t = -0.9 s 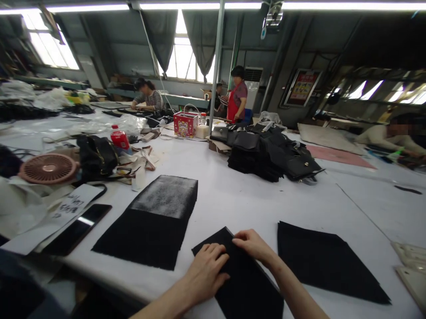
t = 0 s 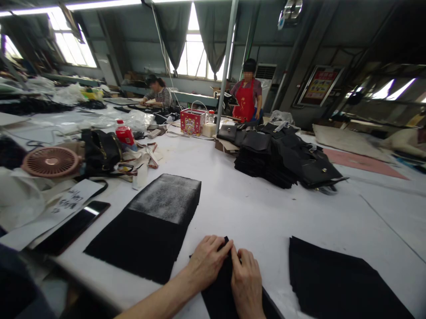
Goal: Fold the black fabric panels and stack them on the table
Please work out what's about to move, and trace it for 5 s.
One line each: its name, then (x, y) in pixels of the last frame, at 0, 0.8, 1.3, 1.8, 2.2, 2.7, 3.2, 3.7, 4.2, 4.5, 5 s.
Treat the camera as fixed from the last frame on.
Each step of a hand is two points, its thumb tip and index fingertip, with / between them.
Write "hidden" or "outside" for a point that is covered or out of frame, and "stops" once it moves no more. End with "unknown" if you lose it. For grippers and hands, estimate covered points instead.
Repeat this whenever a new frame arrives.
black fabric panel: (225, 288) (223, 284) (223, 285) (221, 286) (226, 293) (231, 303) (233, 302) (234, 309) (237, 318) outside outside
left hand: (224, 256)/(234, 244) (224, 254)/(231, 243) (223, 254)/(230, 242) (221, 251)/(230, 243) (221, 255)/(230, 245) (223, 262)/(234, 249) (226, 270)/(240, 257) (232, 276)/(248, 269) (237, 287)/(257, 281) (244, 297)/(262, 291) (252, 314)/(271, 306)
right hand: (238, 262)/(231, 247) (237, 262)/(229, 247) (236, 262)/(228, 247) (234, 258)/(225, 244) (242, 268)/(232, 251) (249, 279)/(237, 261) (255, 288)/(246, 272) (265, 303)/(254, 287) (275, 318)/(262, 303) outside/(267, 313) outside

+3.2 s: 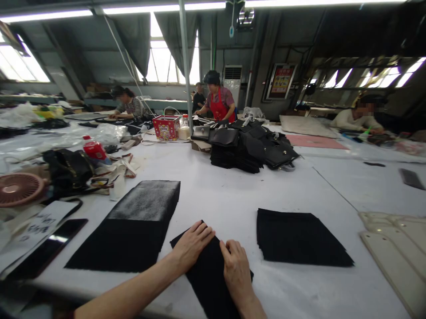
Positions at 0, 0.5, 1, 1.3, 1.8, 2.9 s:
black fabric panel: (211, 268) (211, 271) (213, 277) stops
left hand: (204, 246)/(216, 233) (208, 248)/(222, 240) (213, 255)/(229, 246) (218, 261)/(233, 252) (225, 270)/(240, 261) (233, 283)/(250, 274)
right hand: (228, 252)/(220, 242) (235, 260)/(226, 252) (243, 268)/(233, 261) (246, 275)/(236, 266) (253, 283)/(241, 273) (265, 302)/(252, 286)

